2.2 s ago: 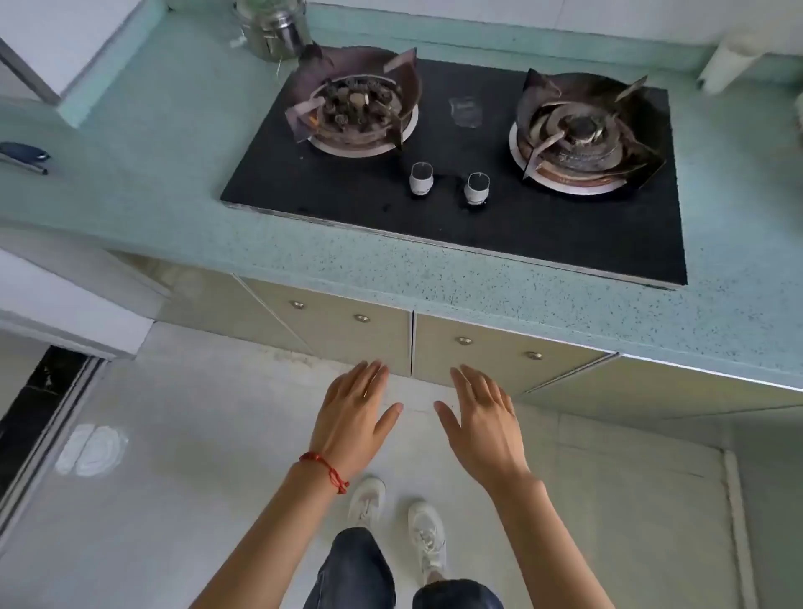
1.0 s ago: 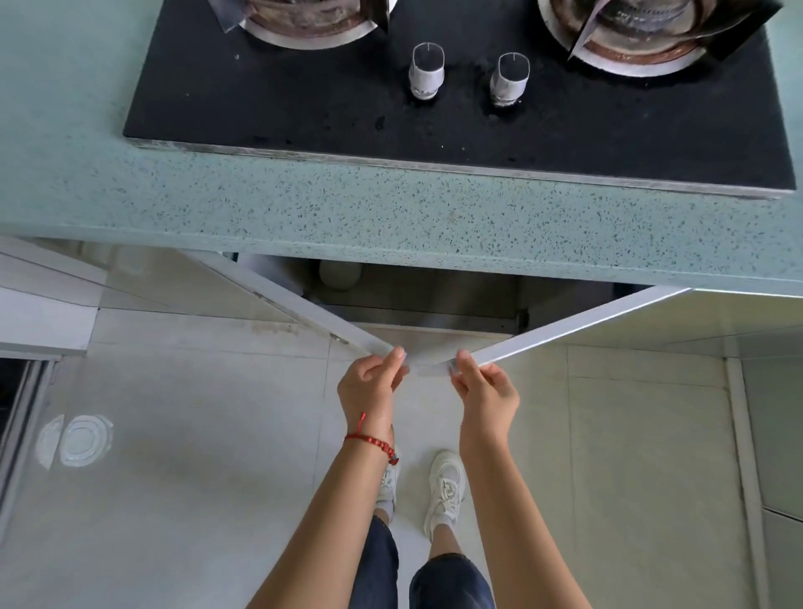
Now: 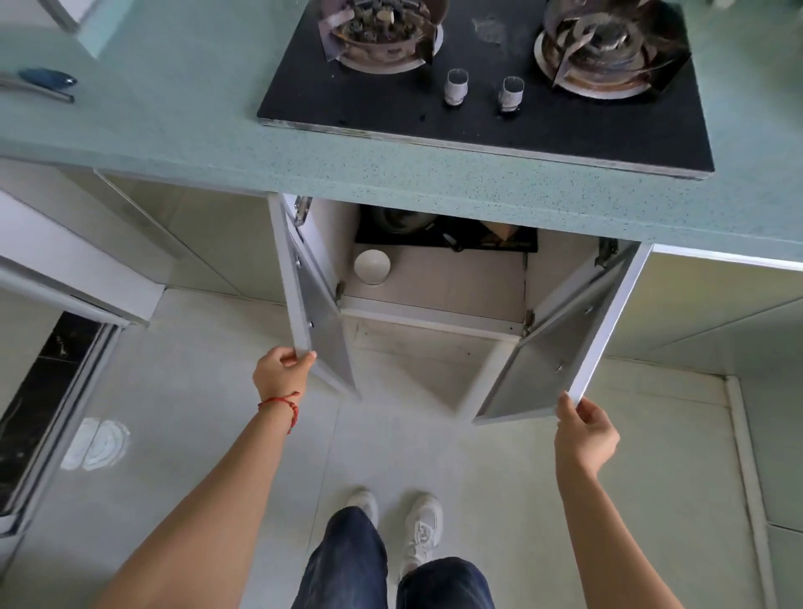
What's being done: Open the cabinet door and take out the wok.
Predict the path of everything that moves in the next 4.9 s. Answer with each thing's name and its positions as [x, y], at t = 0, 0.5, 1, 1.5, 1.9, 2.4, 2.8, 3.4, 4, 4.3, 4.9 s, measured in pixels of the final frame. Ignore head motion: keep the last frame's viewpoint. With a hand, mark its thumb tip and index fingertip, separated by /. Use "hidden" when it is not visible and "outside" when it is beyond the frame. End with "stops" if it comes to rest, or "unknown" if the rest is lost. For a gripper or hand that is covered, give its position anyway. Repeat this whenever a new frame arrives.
left-hinged cabinet door: [307, 301] [295, 308] [321, 310] stops
right-hinged cabinet door: [570, 342] [579, 354] [623, 366] stops
black wok with long handle: [401, 221] [401, 221] [401, 221] [401, 221] [401, 221] [401, 221] [401, 221] [415, 253] [407, 255] [405, 258] [422, 260]
left hand: [314, 350]/[304, 356] [246, 369]/[242, 370] [356, 382]/[344, 370] [419, 305]/[398, 307] [421, 289]/[406, 286] [427, 293]/[419, 284] [427, 281]/[417, 274] [422, 260]/[416, 256] [426, 258]/[425, 265] [425, 262]/[425, 269] [436, 283]/[436, 291]
right hand: [564, 392]/[562, 399] [600, 427]/[604, 431] [490, 402]/[519, 379] [508, 326]/[522, 315] [482, 298]/[495, 291] [461, 296]/[472, 289] [451, 245]/[461, 240] [434, 260]/[434, 265] [421, 273]/[422, 277] [419, 276]/[420, 279] [427, 300]/[429, 303]

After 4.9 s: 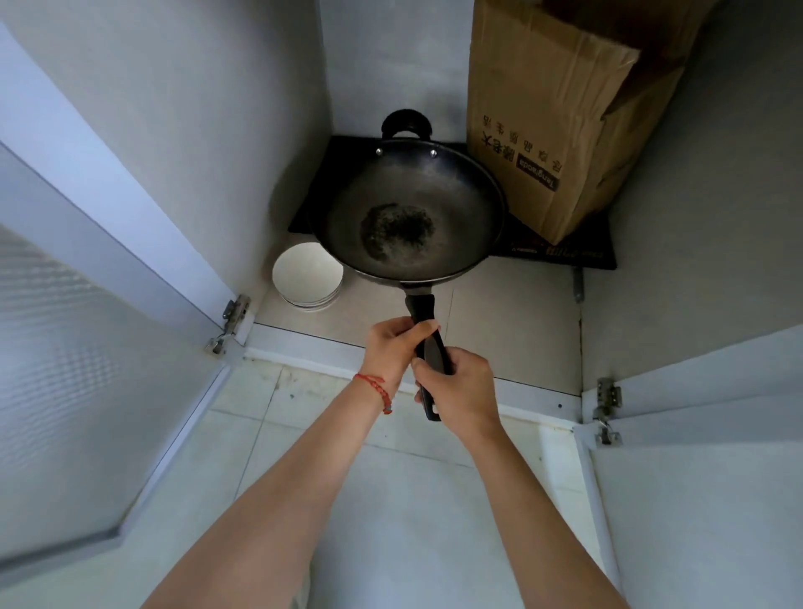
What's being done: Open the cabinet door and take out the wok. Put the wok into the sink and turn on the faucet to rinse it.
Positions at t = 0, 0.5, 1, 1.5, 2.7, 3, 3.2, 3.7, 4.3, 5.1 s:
black wok with long handle: [410, 215] [460, 253] hidden hidden hidden hidden hidden hidden hidden hidden
left hand: [437, 319]/[434, 336] [478, 455]/[463, 471] unknown
right hand: [413, 359]/[418, 369] [445, 535]/[465, 588] unknown

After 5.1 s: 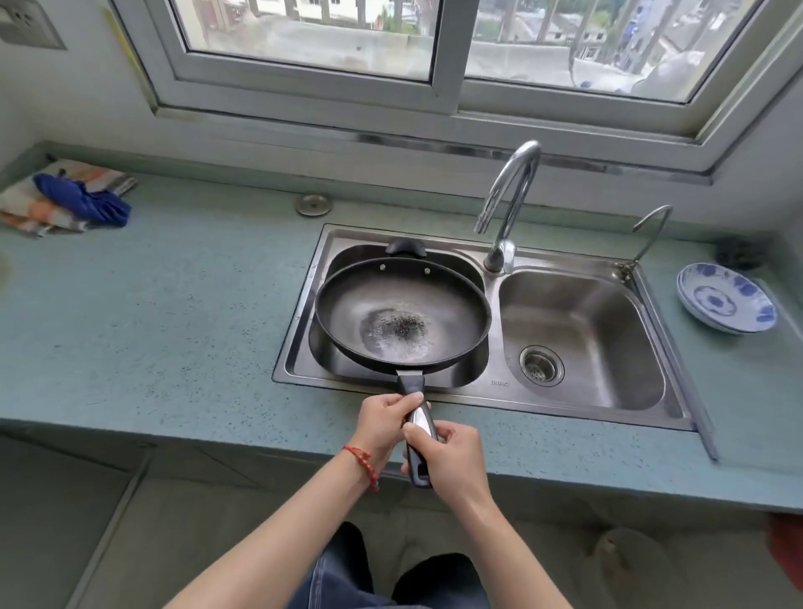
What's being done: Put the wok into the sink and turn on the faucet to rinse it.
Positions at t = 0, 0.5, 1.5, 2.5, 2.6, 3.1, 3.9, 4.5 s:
black wok with long handle: [403, 314] [405, 330] [408, 321] [425, 314] [424, 314] [424, 314] [405, 319] [394, 315]
left hand: [422, 399]/[428, 413] [430, 393]/[429, 412] [426, 386]/[425, 393] [425, 385]/[422, 389] [428, 387]/[424, 391] [428, 386]/[424, 389] [421, 381]/[416, 391] [429, 379]/[418, 388]
right hand: [406, 427]/[413, 449] [407, 422]/[412, 449] [457, 350]/[451, 360] [518, 266]/[519, 264] [518, 265]/[519, 264] [520, 256]/[519, 257] [405, 386]/[413, 392] [408, 406]/[413, 411]

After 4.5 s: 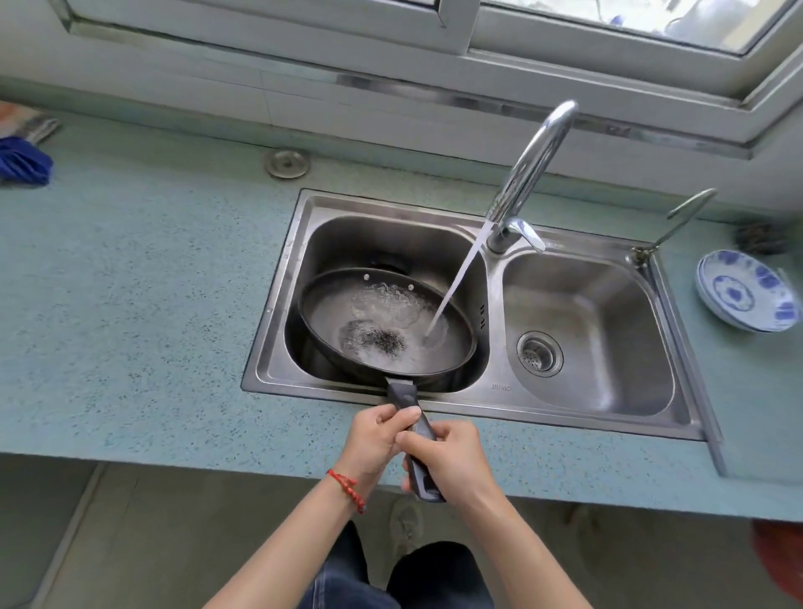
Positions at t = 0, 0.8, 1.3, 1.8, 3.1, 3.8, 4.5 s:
black wok with long handle: [388, 325] [390, 322] [379, 304] [380, 303] [411, 312] [424, 328] [459, 326]
left hand: [428, 406]/[414, 408] [425, 448]/[429, 449] [429, 450]/[412, 456] [428, 436]/[433, 433] [444, 420]/[449, 421] [464, 419]/[464, 422] [474, 413]/[480, 415]
right hand: [403, 442]/[411, 455] [397, 493]/[403, 508] [400, 504]/[401, 505] [417, 504]/[420, 508] [439, 495]/[434, 498] [454, 482]/[445, 493] [465, 474]/[461, 489]

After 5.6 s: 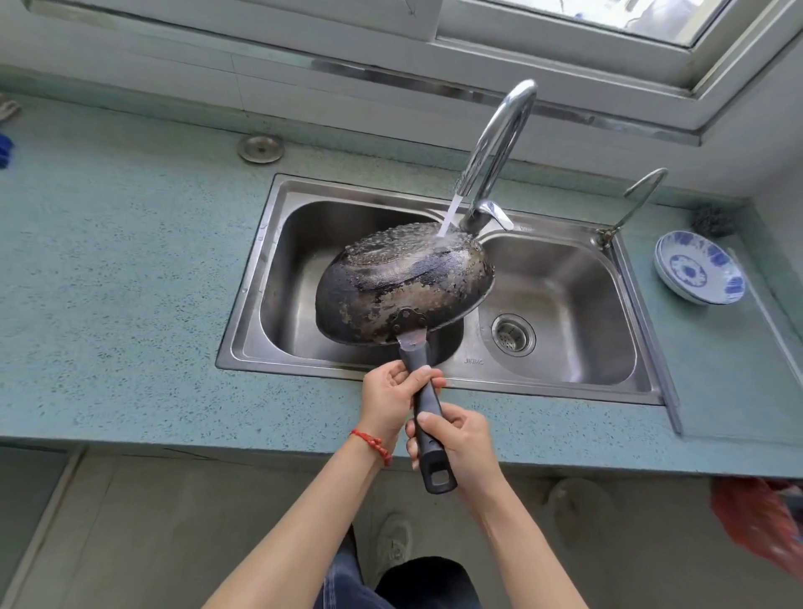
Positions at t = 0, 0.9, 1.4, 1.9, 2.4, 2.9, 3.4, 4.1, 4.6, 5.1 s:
black wok with long handle: [404, 283] [417, 284] [403, 283] [426, 290] [420, 292] [386, 284] [375, 282] [348, 282] [345, 260] [344, 252]
left hand: [429, 368]/[433, 371] [441, 369]/[446, 370] [434, 365]/[441, 367] [436, 381]/[448, 380] [444, 381]/[454, 378] [442, 381]/[445, 385] [439, 383]/[438, 383] [430, 382]/[441, 383] [442, 371]/[442, 378] [423, 351]/[436, 357]
right hand: [417, 417]/[413, 425] [429, 417]/[424, 425] [419, 411]/[413, 419] [429, 433]/[426, 446] [434, 432]/[429, 443] [434, 427]/[422, 437] [415, 417]/[424, 442] [424, 453]/[431, 457] [442, 425]/[436, 434] [446, 401]/[432, 425]

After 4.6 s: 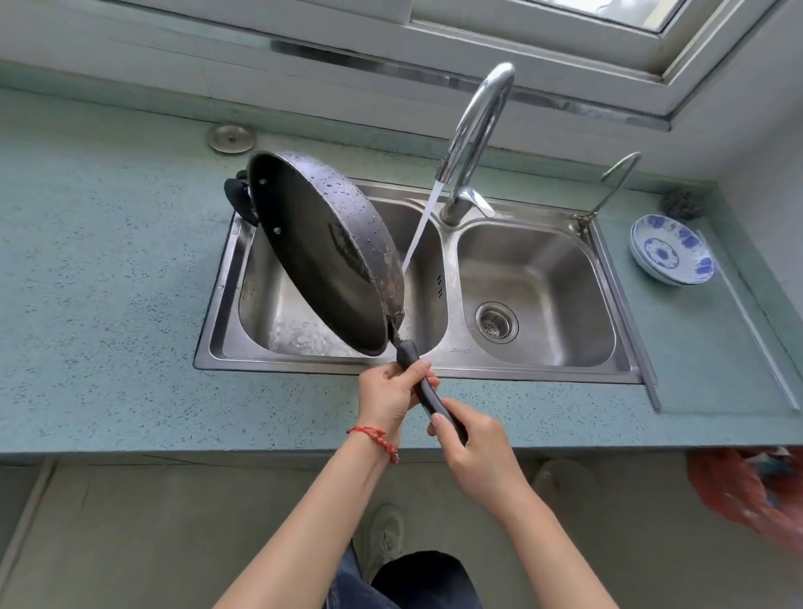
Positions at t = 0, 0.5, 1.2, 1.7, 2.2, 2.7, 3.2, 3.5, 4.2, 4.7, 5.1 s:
black wok with long handle: [326, 251] [324, 243] [339, 247] [368, 253] [373, 267] [346, 298] [344, 294] [345, 295] [374, 290] [377, 285] [382, 284]
left hand: [430, 361]/[430, 368] [410, 341]/[423, 346] [421, 338]/[425, 341] [422, 347]/[432, 356] [412, 366]/[415, 375] [383, 380]/[391, 395] [386, 361]/[375, 374] [376, 361]/[367, 373] [368, 361]/[376, 372] [368, 362]/[375, 371] [369, 361]/[382, 368]
right hand: [432, 414]/[426, 424] [435, 390]/[423, 415] [430, 383]/[414, 383] [427, 390]/[417, 405] [410, 408]/[403, 429] [377, 416]/[358, 442] [373, 384]/[358, 407] [364, 374]/[351, 400] [486, 244]/[477, 251] [482, 214]/[480, 222] [465, 220]/[461, 226]

